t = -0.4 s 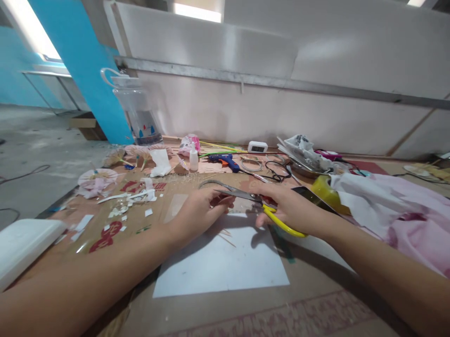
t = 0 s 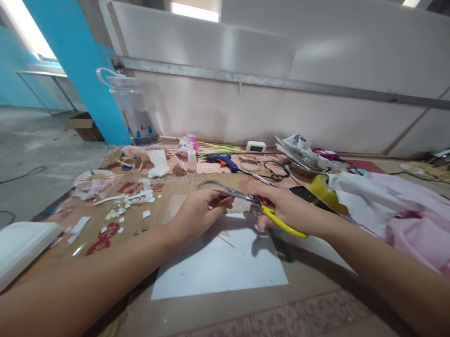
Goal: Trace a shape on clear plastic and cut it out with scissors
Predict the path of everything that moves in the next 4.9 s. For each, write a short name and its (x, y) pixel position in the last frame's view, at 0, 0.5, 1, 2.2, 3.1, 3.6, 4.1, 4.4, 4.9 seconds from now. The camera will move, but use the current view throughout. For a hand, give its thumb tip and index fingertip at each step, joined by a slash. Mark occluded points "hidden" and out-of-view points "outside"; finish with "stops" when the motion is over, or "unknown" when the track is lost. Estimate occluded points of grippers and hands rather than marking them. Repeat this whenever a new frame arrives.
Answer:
scissors with yellow and red handles: (259, 202) (262, 195) (262, 204) (254, 211) (250, 228) (272, 190) (266, 187) (271, 189) (275, 202)
thin wooden stick: (229, 198) (232, 197) (239, 200) (239, 212) (240, 206) (241, 203) (237, 191) (235, 194) (237, 196)
left hand: (228, 202)/(233, 204) (230, 197)/(231, 202) (239, 199)/(240, 203) (238, 219)/(241, 222) unknown
right hand: (251, 227)/(239, 195) (252, 206)/(247, 192) (240, 213)/(242, 196) (242, 215)/(238, 204) (250, 229)/(235, 218) (249, 199)/(249, 185) (253, 206)/(248, 188) (257, 198)/(252, 187) (253, 208)/(248, 189)

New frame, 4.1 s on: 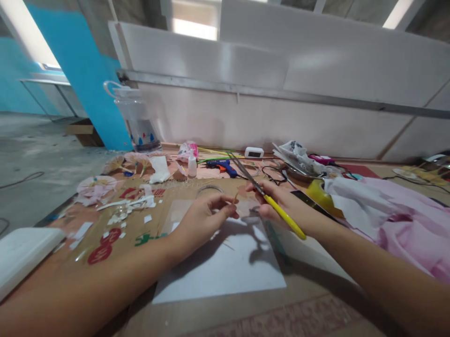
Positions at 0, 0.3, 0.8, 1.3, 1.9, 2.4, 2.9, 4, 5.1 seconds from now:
scissors with yellow and red handles: (263, 194) (267, 195) (271, 207) (273, 197) (261, 207) (262, 208) (262, 193) (255, 196) (260, 193)
thin wooden stick: (236, 198) (234, 200) (236, 202) (232, 198) (231, 199) (232, 200) (226, 191) hidden hidden
left hand: (235, 207)/(236, 208) (235, 207)/(236, 210) (236, 211)/(238, 214) (232, 205)/(235, 207) (233, 206)/(235, 204) (233, 207)/(235, 205) (226, 196)/(226, 203) (222, 219)/(216, 225) (217, 212)/(216, 215)
right hand: (251, 212)/(246, 194) (254, 204)/(250, 194) (251, 214)/(245, 195) (256, 210)/(253, 185) (252, 222)/(250, 213) (252, 223)/(253, 214) (252, 203)/(255, 196) (249, 205)/(251, 191) (252, 201)/(254, 187)

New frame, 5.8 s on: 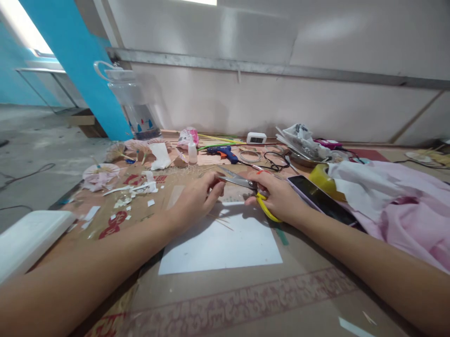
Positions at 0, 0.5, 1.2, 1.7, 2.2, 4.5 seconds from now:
thin wooden stick: hidden hidden hidden hidden (223, 182) (211, 183)
left hand: (222, 184)/(222, 191) (220, 191)/(224, 198) (221, 192)/(224, 199) (229, 193)/(230, 196) (223, 185)/(227, 185) unknown

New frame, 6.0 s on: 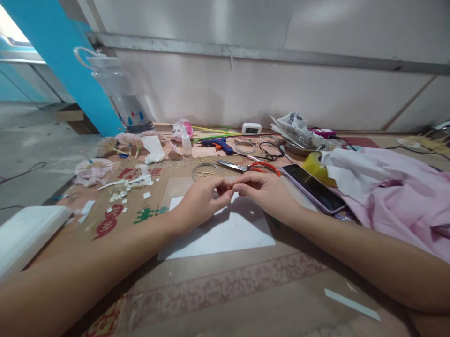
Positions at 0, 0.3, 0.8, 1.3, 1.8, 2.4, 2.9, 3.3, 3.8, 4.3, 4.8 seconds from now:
left hand: (232, 192)/(231, 197) (223, 196)/(221, 198) (207, 202)/(210, 204) (231, 191)/(230, 196) (229, 192)/(227, 194) (229, 190)/(232, 192) (228, 189)/(228, 193) (228, 189)/(230, 191) (232, 188)/(234, 191) stops
right hand: (234, 187)/(230, 187) (240, 180)/(238, 184) (236, 187)/(235, 190) (234, 191)/(230, 195) (233, 192)/(228, 196) (233, 193)/(228, 196) (229, 193)/(225, 196) (228, 193)/(226, 198) (231, 193)/(232, 199) (251, 179)/(243, 173) (257, 179)/(244, 163)

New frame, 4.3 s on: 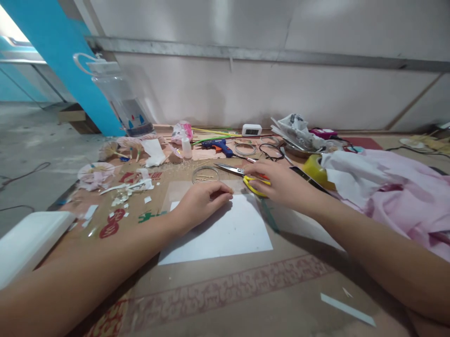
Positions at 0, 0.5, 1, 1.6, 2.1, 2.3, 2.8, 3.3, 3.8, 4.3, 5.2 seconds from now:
scissors with yellow and red handles: (245, 174) (248, 173) (260, 179) (258, 176) (247, 178) stops
small bunch of thin wooden sticks: (231, 195) (230, 190) (226, 185) (230, 191) (231, 190) (232, 190) stops
left hand: (230, 195)/(232, 198) (231, 193)/(231, 197) (225, 184)/(226, 190) (230, 191)/(231, 195) (230, 191)/(231, 196) (231, 193)/(233, 197) (231, 197)/(235, 202) stops
right hand: (250, 184)/(242, 178) (257, 182)/(244, 167) (254, 192)/(251, 180) (253, 189)/(249, 171) (253, 182)/(245, 175) (240, 188)/(232, 186) (234, 193)/(231, 196) (232, 194)/(230, 199) (232, 195)/(230, 199) (234, 193)/(232, 197) (236, 192)/(227, 188)

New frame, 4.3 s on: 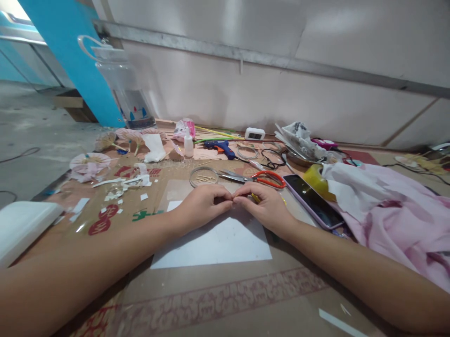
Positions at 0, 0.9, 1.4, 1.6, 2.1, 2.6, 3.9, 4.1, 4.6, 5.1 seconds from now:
scissors with yellow and red handles: (250, 180) (250, 180) (250, 180) (250, 180) (250, 180) (250, 180) (265, 190) (268, 192) (261, 197) (261, 196)
small bunch of thin wooden sticks: (233, 199) (234, 197) (234, 197) (236, 199) (233, 199) (238, 198) (232, 188) (231, 190) (232, 192) (233, 193)
right hand: (236, 197)/(234, 201) (239, 196)/(229, 192) (239, 195)/(228, 193) (238, 195)/(231, 190) (235, 197)/(234, 202) (244, 192)/(240, 194) unknown

